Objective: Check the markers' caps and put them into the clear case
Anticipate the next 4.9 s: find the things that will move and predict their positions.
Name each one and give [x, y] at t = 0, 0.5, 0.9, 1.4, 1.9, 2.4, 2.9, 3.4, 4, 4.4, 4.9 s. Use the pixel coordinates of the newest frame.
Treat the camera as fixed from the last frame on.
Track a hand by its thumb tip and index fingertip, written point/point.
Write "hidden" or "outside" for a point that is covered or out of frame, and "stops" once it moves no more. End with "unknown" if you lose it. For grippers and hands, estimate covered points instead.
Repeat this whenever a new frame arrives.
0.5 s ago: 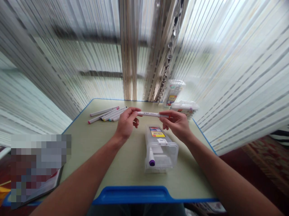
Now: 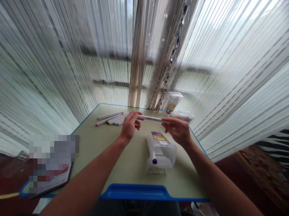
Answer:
white marker with orange ends: [152, 119] [163, 119] [176, 138] [187, 160] [189, 163] [188, 163] [188, 162] [187, 162] [183, 162] [178, 164] [164, 161]
left hand: [139, 115]/[142, 115] [138, 114]/[142, 116] [142, 115]/[145, 117] [146, 119]/[148, 120] [147, 120]/[148, 121] [147, 121]/[149, 121] [147, 121]/[149, 121] stops
right hand: [163, 125]/[161, 121] [179, 129]/[176, 124] [197, 153]/[198, 147] [212, 179]/[218, 173] [215, 184]/[220, 177] [213, 182]/[218, 176] [211, 179]/[213, 172] [208, 177]/[211, 172] [200, 175]/[201, 170] [192, 178]/[195, 174] [165, 172]/[168, 168]

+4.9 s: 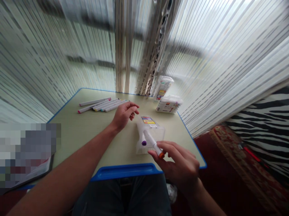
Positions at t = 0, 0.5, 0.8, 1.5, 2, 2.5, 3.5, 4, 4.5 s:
white marker with orange ends: [153, 142] [148, 139] [148, 136] [148, 134] [148, 135] stops
white marker with printed barrel: hidden hidden hidden hidden hidden hidden [120, 105] [146, 102] [143, 101]
left hand: [138, 108]/[139, 108] [138, 108]/[139, 109] [138, 109]/[139, 109] [139, 109]/[140, 109] [139, 109]/[140, 109] [138, 110]/[139, 109] [119, 108]/[119, 107] [139, 104]/[144, 102] [134, 99]/[136, 102]
right hand: [153, 152]/[156, 149] [148, 149]/[149, 140] [149, 146]/[147, 138] [150, 144]/[146, 134] [150, 144]/[146, 133] [175, 111]/[168, 109] [147, 110]/[145, 110] [154, 102]/[152, 98] [153, 102]/[153, 101]

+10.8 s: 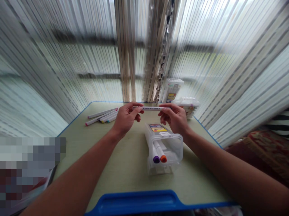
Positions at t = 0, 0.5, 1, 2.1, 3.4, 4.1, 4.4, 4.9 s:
left hand: [143, 108]/[144, 107] [144, 108]/[144, 107] [142, 105]/[143, 105] [136, 103]/[137, 103] [134, 103]/[140, 105] [143, 107]/[141, 107] [144, 108]/[141, 109] [141, 105]/[142, 106]
right hand: [161, 108]/[160, 107] [161, 107]/[160, 108] [163, 105]/[161, 107] [166, 102]/[162, 105] [166, 103]/[160, 106] [161, 106]/[160, 108] stops

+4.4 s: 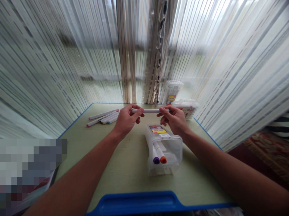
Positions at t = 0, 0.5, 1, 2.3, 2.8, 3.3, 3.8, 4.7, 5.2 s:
left hand: [145, 109]/[141, 110] [141, 107]/[142, 108] [136, 105]/[141, 107] [143, 108]/[142, 108] [137, 106]/[141, 107] [143, 108]/[141, 108] [146, 109]/[142, 110] [139, 106]/[142, 108] [142, 106]/[142, 108]
right hand: [160, 108]/[160, 111] [162, 107]/[160, 110] [165, 105]/[160, 108] [162, 107]/[160, 109] [166, 105]/[160, 107] [164, 105]/[161, 107] [161, 108]/[161, 110] [166, 104]/[161, 107] [166, 104]/[161, 108]

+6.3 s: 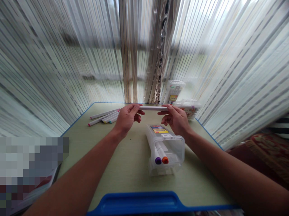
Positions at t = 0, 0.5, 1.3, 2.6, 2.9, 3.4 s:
left hand: [140, 105]/[143, 106] [138, 105]/[142, 107] [146, 110]/[144, 109] [142, 107]/[142, 107] [145, 108]/[143, 108] [147, 109]/[144, 110]

